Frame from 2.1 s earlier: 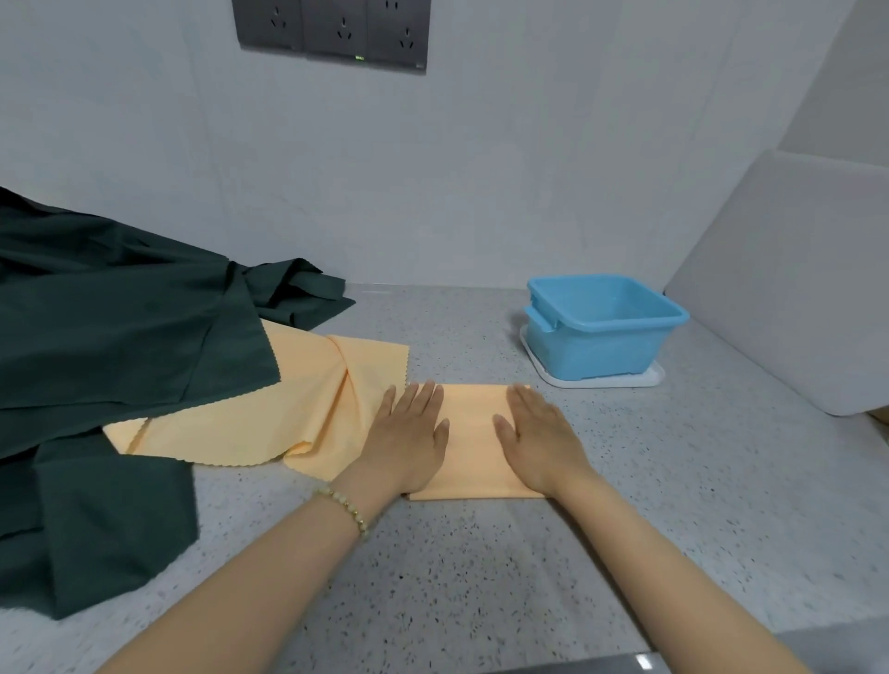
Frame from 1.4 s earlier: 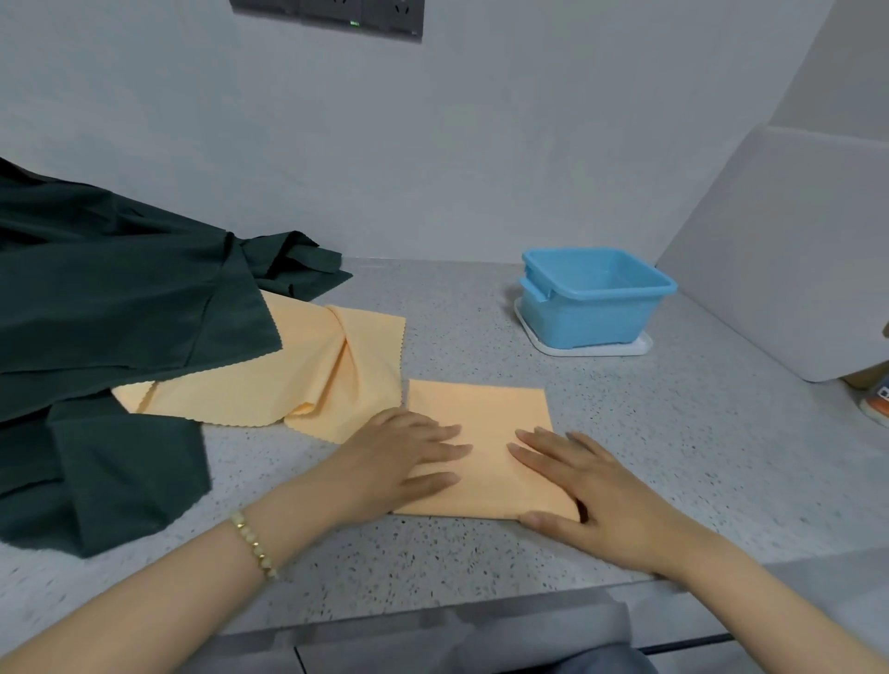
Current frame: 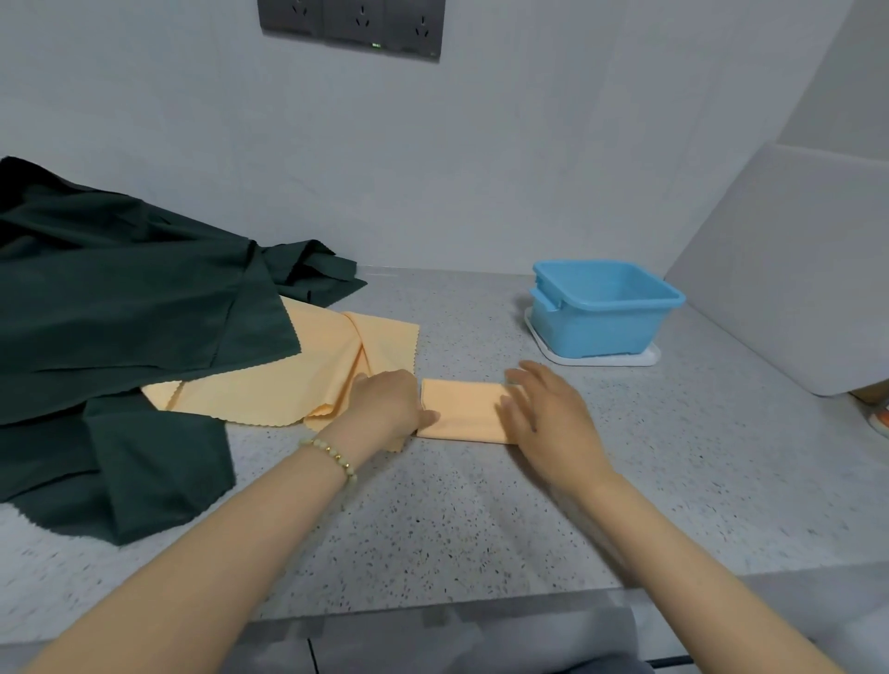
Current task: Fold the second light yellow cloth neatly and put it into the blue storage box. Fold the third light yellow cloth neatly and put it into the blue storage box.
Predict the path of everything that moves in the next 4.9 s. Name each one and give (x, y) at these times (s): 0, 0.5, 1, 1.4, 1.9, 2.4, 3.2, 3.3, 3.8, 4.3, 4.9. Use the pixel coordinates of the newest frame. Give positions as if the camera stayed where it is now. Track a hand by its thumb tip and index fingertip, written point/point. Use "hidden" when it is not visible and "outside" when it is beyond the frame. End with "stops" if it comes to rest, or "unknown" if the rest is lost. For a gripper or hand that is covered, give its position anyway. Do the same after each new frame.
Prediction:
light yellow cloth: (469, 411) (499, 416) (483, 418) (506, 412) (514, 396) (543, 314) (596, 299) (593, 303) (601, 301) (608, 296) (608, 296)
light yellow cloth: (314, 370) (314, 370) (314, 370) (314, 370) (314, 370) (314, 370) (314, 370) (314, 370) (314, 370) (314, 370) (273, 389)
left hand: (441, 404)/(412, 411) (467, 394)/(468, 359) (467, 405)/(460, 367) (481, 411)/(458, 373) (492, 397)/(467, 416) (537, 251)/(543, 270) (555, 279)/(562, 264) (555, 274)/(561, 265) (582, 271)/(575, 268) (317, 302)/(304, 276) (196, 306)/(185, 286)
right hand: (505, 392)/(508, 368) (472, 399)/(472, 372) (498, 412)/(500, 376) (556, 398)/(570, 380) (506, 398)/(506, 389) (532, 322)/(522, 320) (634, 295)/(621, 286) (631, 297)/(621, 290) (622, 272)/(613, 269) (437, 307)/(431, 295) (262, 324)/(269, 301)

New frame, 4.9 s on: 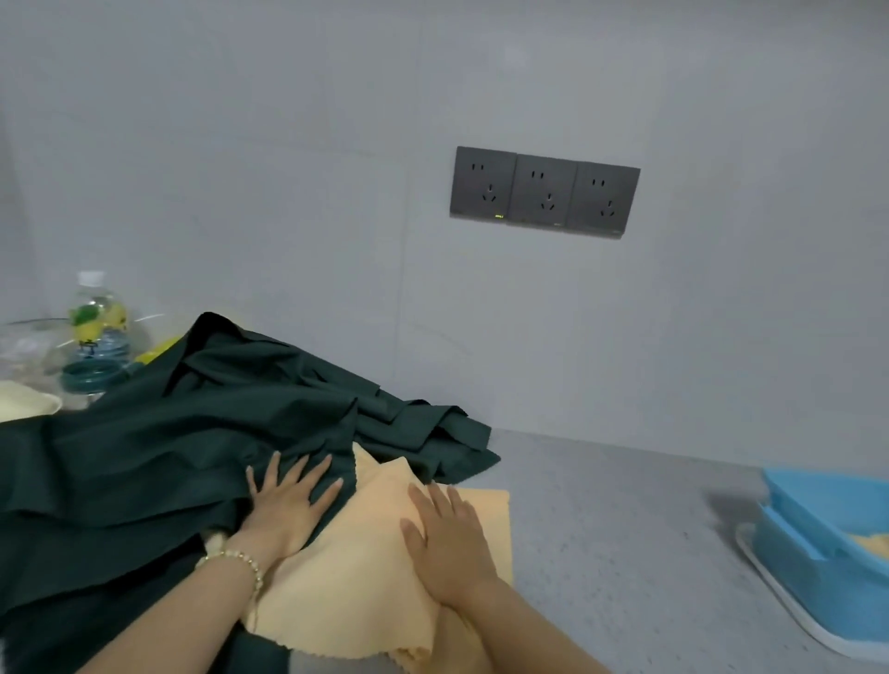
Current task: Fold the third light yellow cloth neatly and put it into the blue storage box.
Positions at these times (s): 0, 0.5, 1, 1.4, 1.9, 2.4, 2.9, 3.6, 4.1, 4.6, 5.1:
light yellow cloth: (382, 567) (429, 584) (492, 614) (508, 605) (561, 650) (590, 667) (558, 567) (582, 571) (583, 630) (606, 642) (631, 642)
left hand: (337, 477)/(327, 447) (386, 470)/(386, 439) (485, 585)/(472, 535) (412, 517)/(428, 485) (560, 590)/(522, 528) (525, 594)/(514, 526) (466, 462)/(473, 470) (580, 485)/(565, 447) (612, 608)/(587, 552) outside/(561, 652) outside
right hand: (407, 514)/(413, 478) (457, 545)/(471, 495) outside/(554, 600) (551, 625)/(545, 658) (766, 589)/(751, 504) (602, 629)/(584, 581) (709, 473)/(695, 480) (688, 485)/(682, 446) (680, 601)/(671, 560) outside outside

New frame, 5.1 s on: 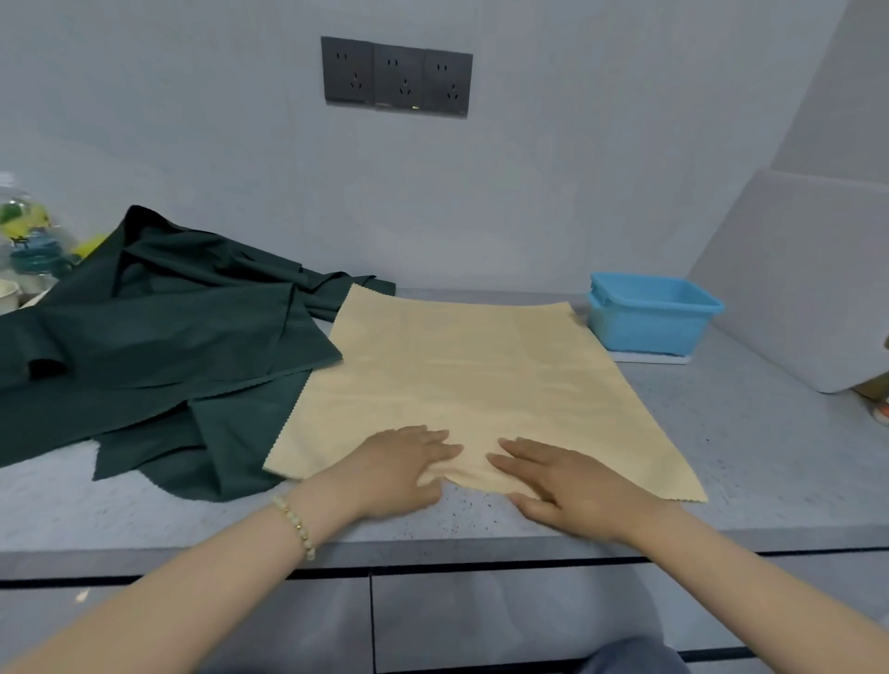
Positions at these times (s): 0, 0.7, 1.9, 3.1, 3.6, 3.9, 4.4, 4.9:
light yellow cloth: (475, 389) (482, 405) (473, 402) (478, 402) (476, 397) (476, 394) (480, 397) (469, 412)
left hand: (444, 478)/(465, 437) (369, 467)/(377, 476) (394, 374)/(387, 380) (455, 414)/(435, 380) (453, 415)/(435, 381) (451, 413)/(437, 382) (384, 399)/(377, 378) (425, 336)/(415, 316)
right hand: (508, 493)/(487, 447) (608, 486)/(647, 478) (555, 387)/(558, 391) (601, 415)/(614, 393) (518, 400)/(509, 372) (472, 414)/(469, 389) (472, 414)/(471, 387) (510, 339)/(517, 309)

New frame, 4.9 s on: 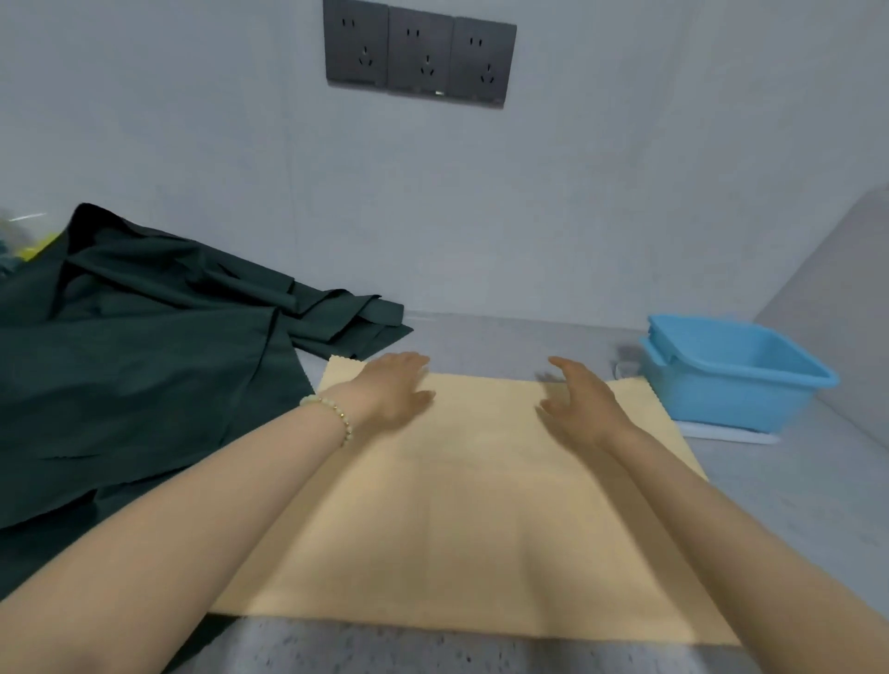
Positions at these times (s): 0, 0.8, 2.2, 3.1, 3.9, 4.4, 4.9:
light yellow cloth: (483, 493) (491, 503) (506, 565) (498, 542) (503, 545) (511, 547) (516, 548)
left hand: (432, 390)/(423, 359) (427, 400)/(408, 391) (460, 618)/(463, 575) (478, 499)/(478, 452) (479, 502)/(479, 452) (437, 503)/(436, 450) (416, 469)/(409, 444)
right hand: (542, 400)/(552, 358) (581, 424)/(592, 426) (568, 657)/(547, 633) (524, 504)/(529, 458) (572, 492)/(582, 445) (518, 519)/(534, 471) (480, 581)/(484, 513)

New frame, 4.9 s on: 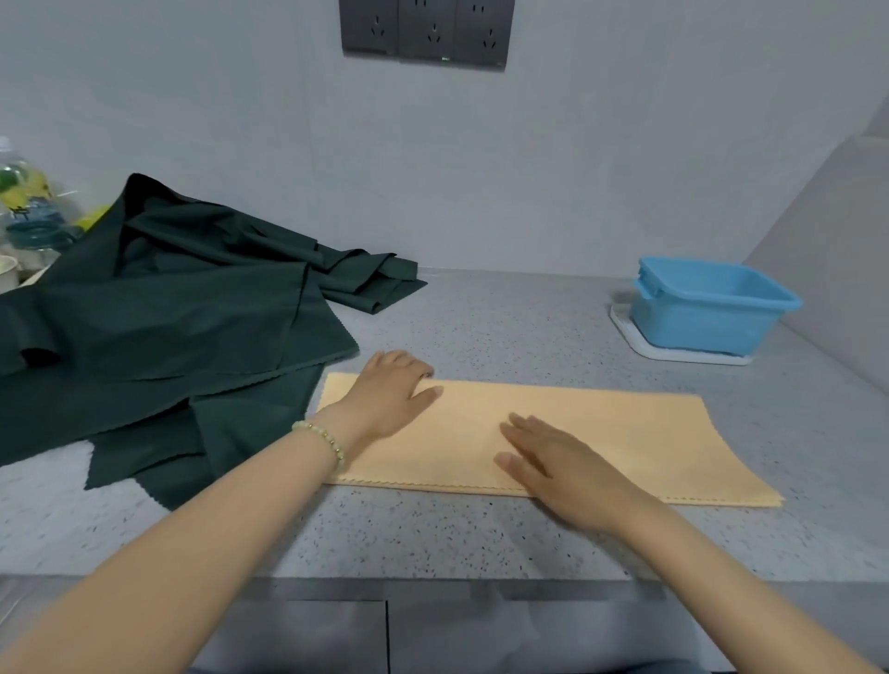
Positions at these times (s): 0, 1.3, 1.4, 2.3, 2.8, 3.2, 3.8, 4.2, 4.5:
light yellow cloth: (525, 438) (512, 421) (513, 421) (505, 352) (496, 354) (496, 350) (494, 351) (491, 377) (495, 388)
left hand: (441, 382)/(432, 368) (440, 419)/(462, 385) (451, 420)/(477, 388) (444, 376)/(440, 395) (444, 384)/(438, 390) (465, 345)/(461, 323) (483, 372)/(467, 338) (496, 455)/(480, 379) (455, 467)/(464, 387)
right hand: (497, 454)/(498, 413) (589, 452)/(565, 414) (586, 451)/(558, 418) (558, 384)/(565, 397) (567, 390)/(566, 396) (535, 363)/(534, 348) (521, 368)/(532, 343) (523, 428)/(529, 378) (545, 479)/(545, 392)

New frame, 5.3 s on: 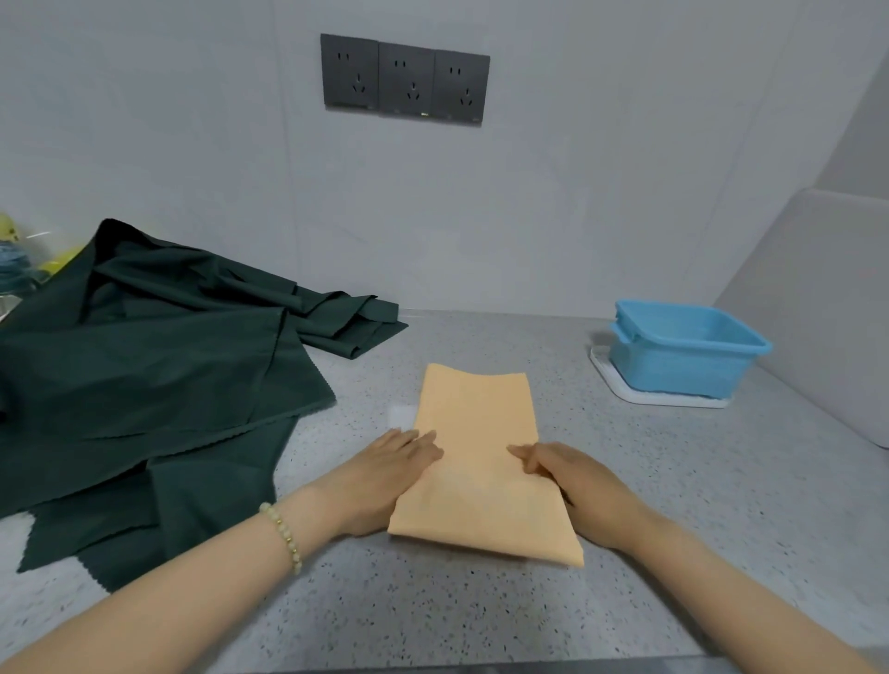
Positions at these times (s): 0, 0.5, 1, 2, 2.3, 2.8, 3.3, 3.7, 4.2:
light yellow cloth: (481, 461) (475, 409) (479, 419) (477, 423) (475, 427) (467, 433) (471, 460) (477, 465) (478, 448)
left hand: (393, 479)/(445, 440) (427, 426)/(407, 441) (436, 425)/(410, 448) (438, 429)/(424, 441) (439, 432)/(404, 450) (450, 413)/(439, 384) (470, 462)/(456, 411) (446, 518)/(447, 455) (418, 463)/(423, 453)
right hand: (532, 484)/(526, 476) (516, 421)/(527, 430) (539, 427)/(546, 427) (528, 427)/(535, 430) (526, 417)/(537, 411) (467, 412)/(466, 387) (498, 460)/(488, 425) (528, 536)/(512, 457) (535, 490)/(533, 474)

